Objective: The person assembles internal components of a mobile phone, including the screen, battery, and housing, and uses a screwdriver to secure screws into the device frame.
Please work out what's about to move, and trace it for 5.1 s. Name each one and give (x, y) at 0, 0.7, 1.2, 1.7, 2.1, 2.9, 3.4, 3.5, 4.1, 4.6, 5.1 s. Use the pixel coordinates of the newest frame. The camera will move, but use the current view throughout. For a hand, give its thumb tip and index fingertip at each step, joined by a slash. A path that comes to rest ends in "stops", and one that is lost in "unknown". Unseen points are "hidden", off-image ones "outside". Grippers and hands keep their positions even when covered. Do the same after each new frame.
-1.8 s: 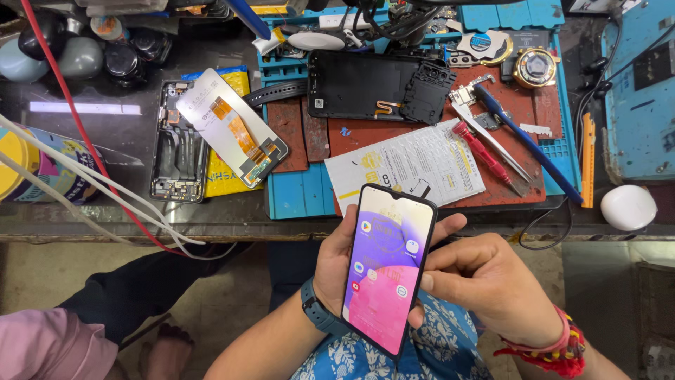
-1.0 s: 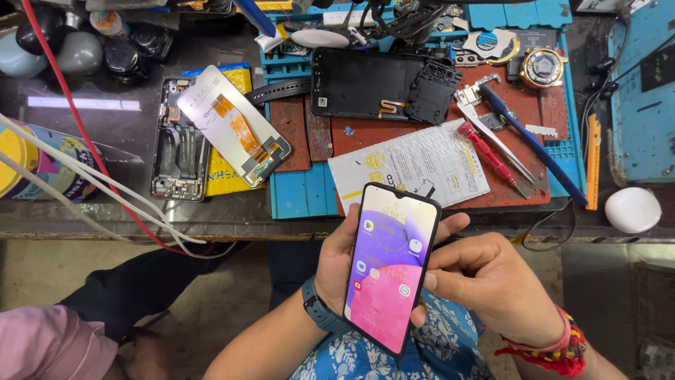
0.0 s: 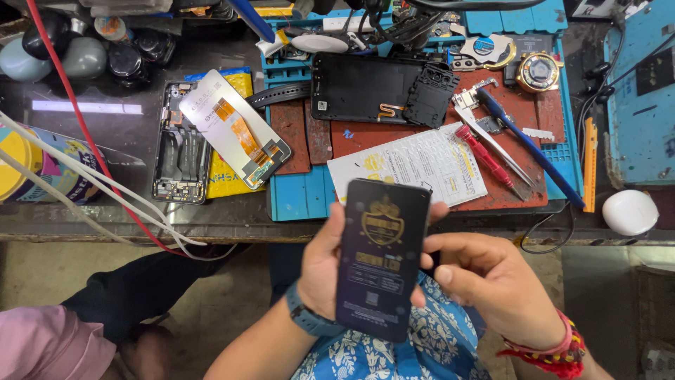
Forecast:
smartphone with open back: (382, 260) (404, 176) (386, 172) (376, 183) stops
black motherboard cover with camera lenses: (431, 95) (431, 95) (431, 95) (431, 95) (440, 90) (433, 174) (404, 195) (396, 194) (397, 262) (429, 244) (519, 168)
red screwdriver: (487, 159) (487, 159) (487, 159) (487, 159) (487, 159) (487, 159) (487, 159) (493, 154) (516, 122) (525, 126) (525, 126)
metal tweezers: (495, 145) (495, 145) (495, 145) (495, 145) (495, 145) (495, 145) (495, 145) (495, 145) (504, 128) (521, 129) (521, 129)
blue-handled brush: (530, 147) (530, 147) (530, 147) (530, 147) (530, 147) (530, 147) (530, 147) (530, 147) (526, 110) (551, 122) (551, 122)
left hand: (331, 195)/(420, 192) (395, 212)/(434, 143) (409, 224)/(428, 160) (420, 229)/(427, 157) (342, 143)/(330, 86) (397, 215)/(385, 146) (379, 202)/(377, 169) (374, 201)/(372, 168) (386, 246)/(396, 211) (437, 250)/(444, 204) (344, 131)/(343, 92)
right hand: (444, 273)/(426, 247) (413, 236)/(427, 203) (452, 218)/(458, 198) (452, 120)/(469, 75) (452, 98)/(465, 57) (462, 201)/(471, 197) (476, 179)/(484, 167) (488, 171)/(496, 153) (516, 147)/(525, 136) (459, 250)/(443, 216) (546, 169)/(552, 141)

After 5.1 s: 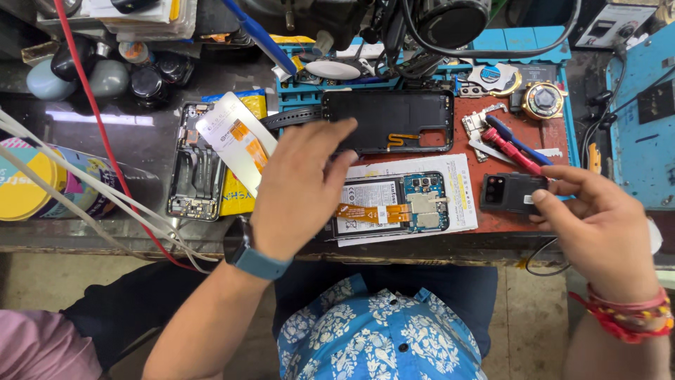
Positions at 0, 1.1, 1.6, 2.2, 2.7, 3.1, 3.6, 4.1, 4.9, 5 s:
black phone back housing: (387, 121) (405, 129) (408, 140) (414, 129) (416, 173) (379, 175) (374, 167) (374, 132) stops
black motherboard cover with camera lenses: (514, 194) (488, 193) stops
small orange flex cable: (401, 139) hidden hidden hidden (430, 198) (392, 196) (380, 189) (375, 155) hidden hidden
left hand: (350, 157)/(350, 123) (340, 143)/(341, 112) (333, 155)/(340, 127) (329, 147)/(330, 123) (332, 189)/(330, 155) (319, 202)/(294, 148) (320, 196)/(293, 141) (322, 161)/(298, 111) stops
right hand: (539, 195)/(544, 169) (461, 130)/(469, 112) (469, 134)/(471, 122) (479, 127)/(486, 120) (499, 165)/(500, 149) (461, 177)/(473, 142) (404, 192)/(399, 179) (402, 159)/(400, 138) (396, 163)/(378, 153) (393, 161)/(384, 152)

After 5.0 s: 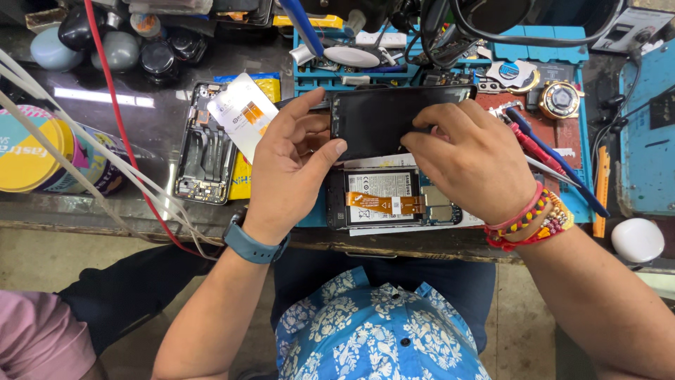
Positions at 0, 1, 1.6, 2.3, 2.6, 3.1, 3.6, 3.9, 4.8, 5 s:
small orange flex cable: hidden (402, 149) (402, 149) (415, 159) (421, 159) hidden hidden hidden hidden hidden
left hand: (343, 146)/(321, 91) (339, 137)/(322, 89) (341, 135)/(337, 100) (400, 172)/(409, 155) (403, 168)/(416, 150) (404, 180)/(420, 165) (397, 177)/(425, 156) (402, 177)/(422, 160) (412, 186)/(418, 173) (415, 187)/(421, 169)
right hand: (416, 151)/(408, 141) (413, 159)/(403, 141) (415, 156)/(409, 139) (420, 170)/(432, 160) (424, 172)/(437, 159) (456, 181)/(462, 163) (434, 185)/(436, 165) (436, 182)/(435, 170) (463, 181)/(458, 165) (461, 182)/(459, 167)

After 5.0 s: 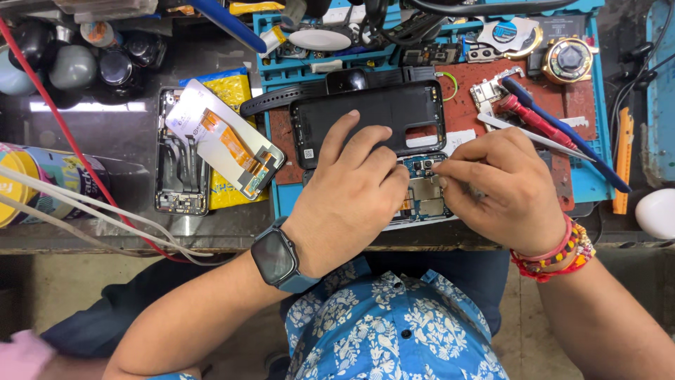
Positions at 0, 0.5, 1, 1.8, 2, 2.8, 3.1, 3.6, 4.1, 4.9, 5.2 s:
black motherboard cover with camera lenses: (543, 164) (543, 164) (543, 164) (543, 164) (543, 164) (543, 164) (532, 166) (515, 171) (531, 180) (496, 224) (497, 225)
left hand: (391, 194)/(398, 173) (399, 193)/(396, 175) (394, 193)/(393, 178) (397, 197)/(396, 181) (396, 197)/(394, 183) (390, 199)/(392, 177) (403, 211)/(401, 182) (415, 235)/(405, 177) (389, 256)/(386, 223) (386, 215)/(396, 193) (390, 208)/(388, 205)
right hand: (447, 180)/(441, 167) (442, 191)/(425, 177) (439, 195)/(425, 179) (445, 193)/(425, 178) (442, 195)/(422, 178) (430, 202)/(417, 180) (491, 173)/(466, 162) (520, 199)/(519, 155) (537, 190)/(530, 161) (507, 234)/(509, 187) (512, 235)/(512, 193)

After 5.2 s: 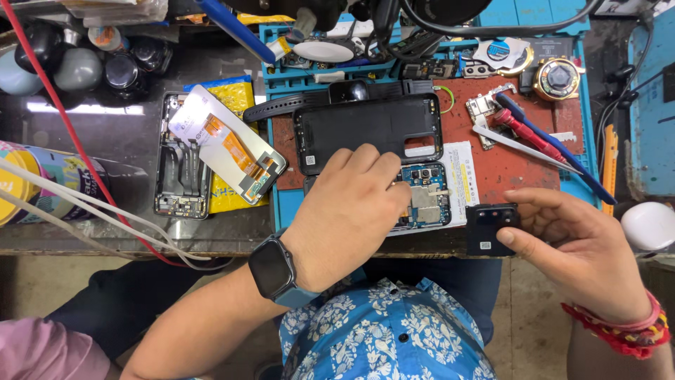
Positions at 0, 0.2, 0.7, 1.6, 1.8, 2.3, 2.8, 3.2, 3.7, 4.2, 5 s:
black motherboard cover with camera lenses: (493, 230) (492, 229) (464, 236) (427, 198) (428, 198) (428, 196) (427, 195) (425, 193) (426, 193) (427, 193) (421, 190)
left hand: (393, 209)/(391, 207) (394, 203)/(390, 201) (416, 299)/(423, 233) (420, 237)/(416, 182) (418, 238)/(417, 183) (420, 238)/(416, 185) (420, 236)/(415, 191) (415, 235)/(410, 187) (404, 241)/(411, 190) (404, 244)/(407, 199) (403, 248)/(404, 190)
right hand: (507, 239)/(507, 199) (508, 239)/(511, 201) (482, 242)/(478, 200) (459, 248)/(463, 211) (460, 247)/(463, 212) (448, 237)/(446, 204) (452, 230)/(444, 204) (449, 226)/(438, 203) (449, 235)/(427, 218) (458, 240)/(431, 218) (435, 243)/(410, 212)

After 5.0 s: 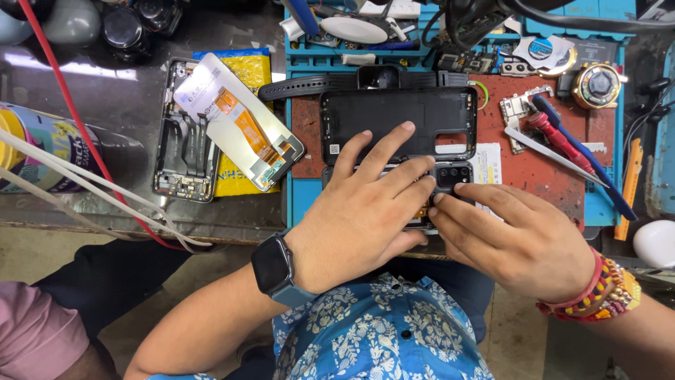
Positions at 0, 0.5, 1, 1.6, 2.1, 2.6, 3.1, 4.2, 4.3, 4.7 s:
metal tweezers: (554, 156) (554, 156) (554, 156) (554, 156) (554, 156) (554, 156) (554, 156) (544, 155) (547, 154) (537, 173)
left hand: (421, 244)/(430, 183) (422, 245)/(433, 175) (422, 245)/(432, 183) (436, 237)/(425, 191) (435, 238)/(422, 196) (427, 227)/(452, 193) (428, 229)/(449, 188) (432, 255)/(448, 188) (434, 253)/(448, 184) (366, 129)/(363, 64)
right hand: (454, 241)/(434, 207) (466, 248)/(436, 213) (467, 247)/(434, 214) (459, 233)/(450, 211) (461, 228)/(466, 217) (462, 227)/(471, 219) (470, 212)/(475, 188) (549, 160)/(544, 143) (553, 161)/(550, 144) (541, 179)/(536, 161)

